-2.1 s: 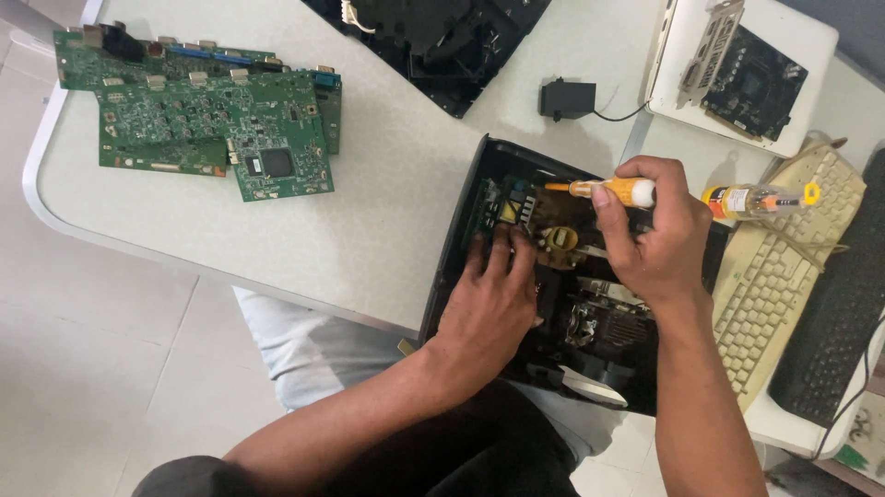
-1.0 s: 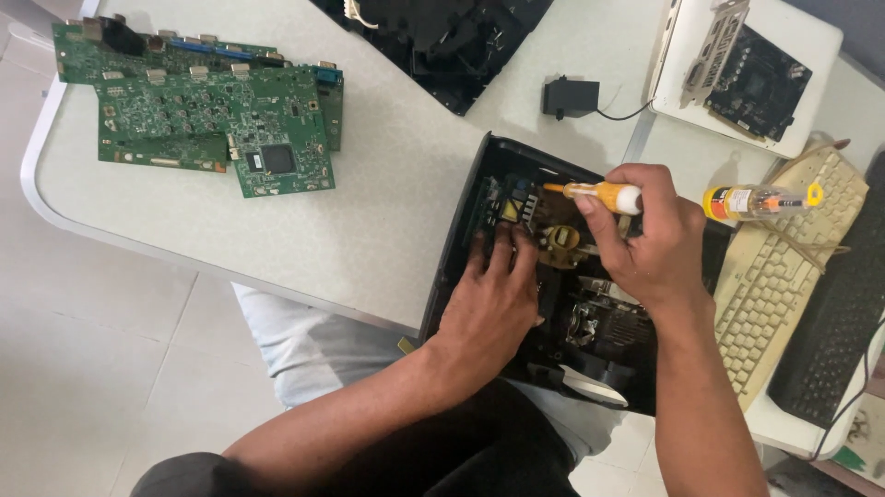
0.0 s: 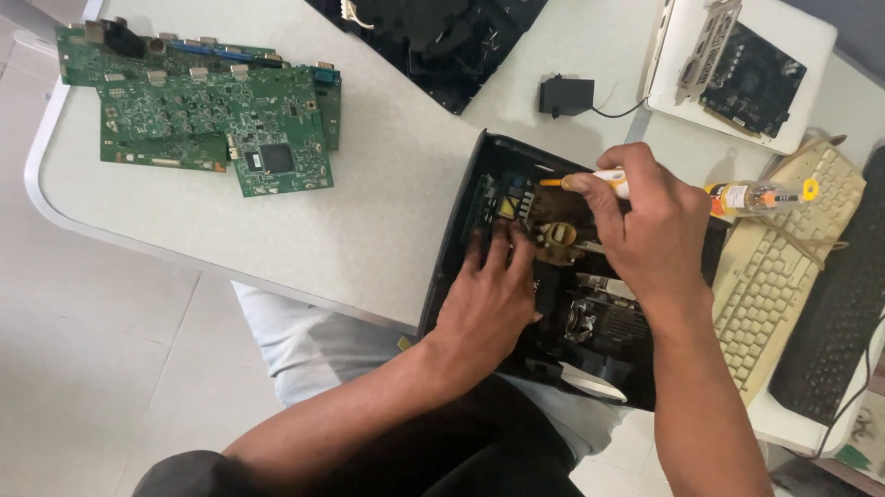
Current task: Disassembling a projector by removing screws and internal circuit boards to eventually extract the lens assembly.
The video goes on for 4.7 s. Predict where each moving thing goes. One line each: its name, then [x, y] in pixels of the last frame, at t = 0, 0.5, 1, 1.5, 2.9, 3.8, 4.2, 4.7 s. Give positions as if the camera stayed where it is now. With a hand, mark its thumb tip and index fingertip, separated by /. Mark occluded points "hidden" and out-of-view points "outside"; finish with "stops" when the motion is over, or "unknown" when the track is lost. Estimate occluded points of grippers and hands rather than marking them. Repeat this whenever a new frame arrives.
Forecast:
yellow and white screwdriver: [584, 182] [586, 187] [661, 228] [652, 392] [627, 278] [542, 261] [647, 338] [686, 371]
small silver screw: hidden hidden [554, 214] [542, 363] [482, 264] [471, 275] [531, 233] outside
left hand: [529, 311]/[514, 247] [529, 312]/[513, 249] [542, 298]/[536, 280] [552, 379]/[556, 347] [482, 268]/[483, 258] [465, 276]/[469, 260] [520, 237]/[529, 226] outside
right hand: [579, 173]/[599, 161] [578, 178]/[610, 172] [690, 228]/[710, 218] [693, 416]/[711, 383] [611, 273]/[619, 262] [528, 270]/[545, 250] [637, 330]/[647, 316] [661, 343]/[680, 338]

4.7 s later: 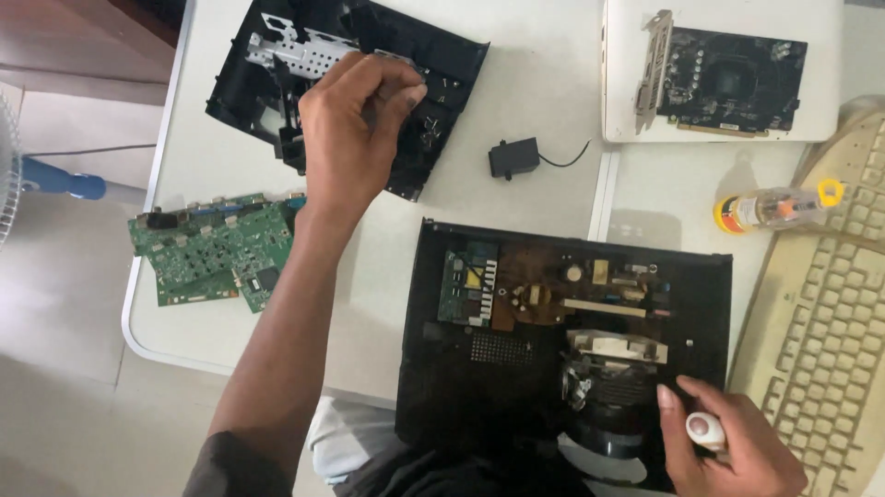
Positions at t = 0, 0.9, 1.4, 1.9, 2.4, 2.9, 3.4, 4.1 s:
yellow and white screwdriver: [702, 428] [682, 425] [683, 417] [719, 428] [724, 472] outside outside [573, 460]
small silver screw: [422, 90] [408, 147] [416, 169] [387, 171] [478, 350] [476, 416] [473, 440] [482, 417]
left hand: [413, 92]/[413, 86] [397, 149]/[408, 132] [405, 171]/[418, 158] [392, 178]/[391, 167] [469, 359]/[470, 342] [471, 432]/[471, 411] [467, 448]/[466, 435] [478, 426]/[481, 415]
right hand: [668, 395]/[688, 387] [646, 403]/[663, 391] [649, 392]/[666, 383] [675, 414]/[708, 398] outside/[843, 468] outside outside [617, 494]/[618, 459]

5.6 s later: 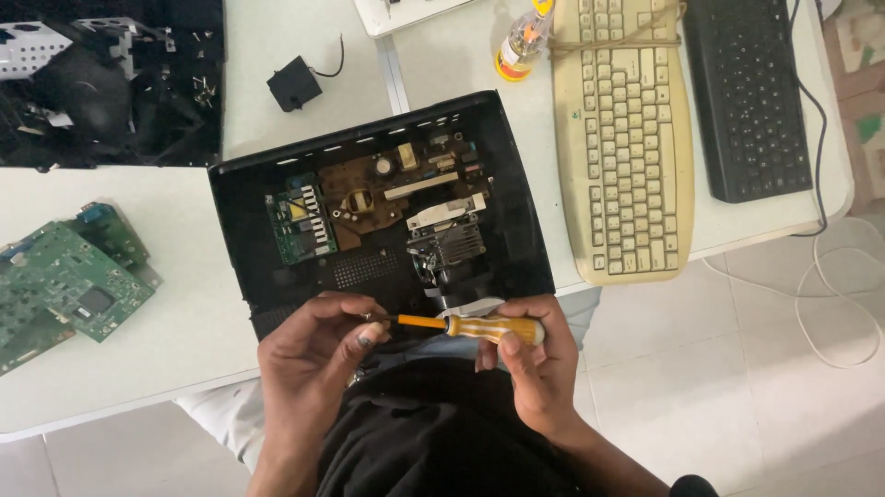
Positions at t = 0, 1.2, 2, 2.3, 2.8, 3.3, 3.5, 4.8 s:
yellow and white screwdriver: [467, 327] [553, 179] [505, 131] [506, 132] [492, 129] [477, 111] [478, 109] [487, 114]
small silver screw: [373, 316] [458, 150] hidden hidden hidden hidden hidden hidden
left hand: [377, 335]/[368, 309] [434, 347]/[421, 306] [432, 341]/[421, 308] [432, 342]/[423, 308] [433, 341]/[423, 311] [432, 340]/[420, 311] [427, 340]/[422, 309] [405, 336]/[420, 307]
right hand: [506, 341]/[503, 315] [586, 186]/[602, 172] [513, 123]/[528, 119] [514, 123]/[528, 121] [495, 122]/[512, 115] [472, 104]/[492, 80] [455, 96]/[501, 71] [475, 91]/[526, 70]

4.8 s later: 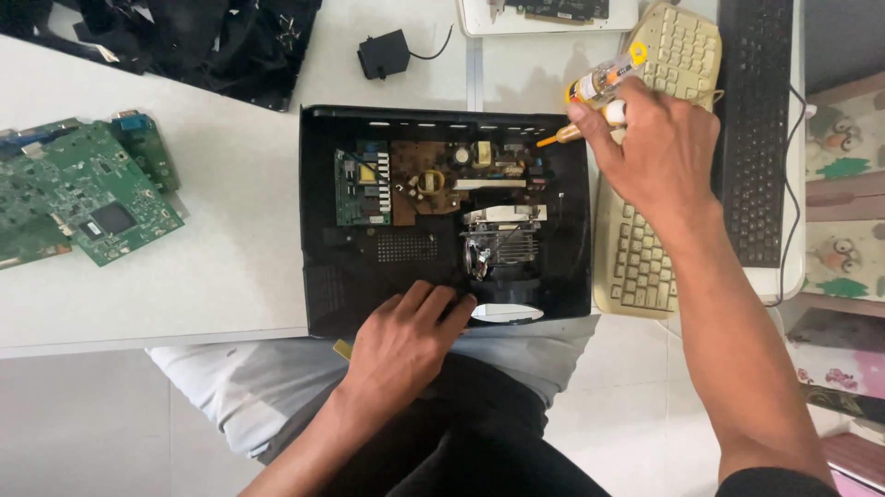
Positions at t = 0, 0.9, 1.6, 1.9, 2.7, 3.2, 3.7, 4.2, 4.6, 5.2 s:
yellow and white screwdriver: [571, 133] [572, 136] [598, 183] [544, 208] [431, 196] [424, 198] [417, 202] [396, 193] [396, 190] [384, 209]
small silver screw: hidden hidden [493, 198] [433, 226] hidden hidden hidden hidden hidden hidden
left hand: [445, 321]/[466, 294] [451, 320]/[466, 296] [461, 289]/[452, 246] [374, 230]/[365, 184] [355, 192]/[366, 161] stops
right hand: [573, 108]/[617, 104] [584, 121]/[601, 107] [643, 160]/[642, 159] [580, 186]/[584, 181] [441, 180]/[449, 173] [432, 180]/[441, 175] [413, 198]/[421, 185] [398, 200]/[390, 163] [389, 199]/[392, 174] [377, 211]/[389, 188]

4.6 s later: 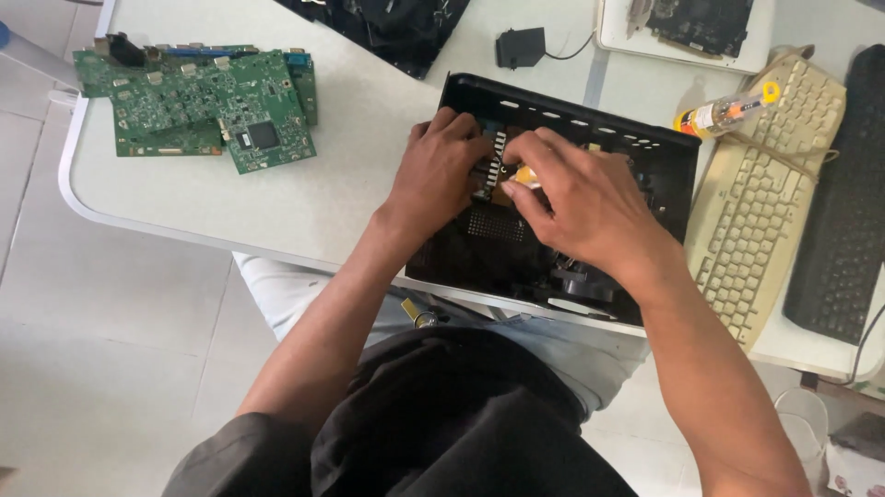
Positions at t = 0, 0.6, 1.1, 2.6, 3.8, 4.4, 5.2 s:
yellow and white screwdriver: [523, 175] [509, 189] [534, 177] [519, 178] [531, 184] [531, 177] [529, 176]
right hand: [513, 182]/[525, 160] [501, 190]/[518, 171] [513, 185]/[565, 165] [509, 190]/[533, 166] [502, 194]/[555, 169] [500, 191]/[560, 169] [507, 188]/[548, 167]

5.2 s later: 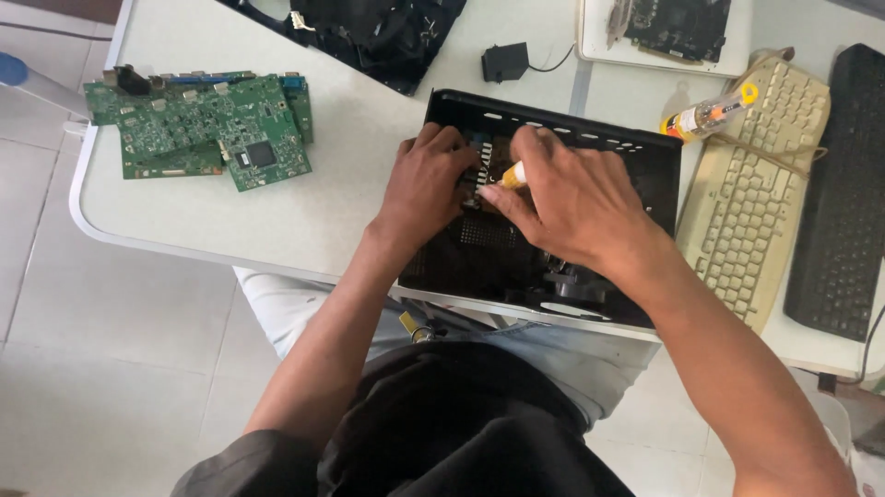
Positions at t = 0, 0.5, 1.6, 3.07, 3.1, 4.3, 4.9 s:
yellow and white screwdriver: [513, 177] [511, 183] [508, 183] [621, 200] [629, 209] [635, 286] [635, 292]
left hand: [464, 195]/[470, 171] [462, 195]/[468, 171] [463, 194]/[470, 169] [465, 204]/[480, 140] [464, 203]/[481, 141] [498, 154]/[497, 147] [491, 176]/[499, 168]
right hand: [493, 189]/[531, 169] [488, 196]/[533, 173] [487, 190]/[532, 170] [648, 177]/[660, 212] [657, 191]/[665, 223] [675, 282]/[670, 293] [673, 289]/[670, 298]

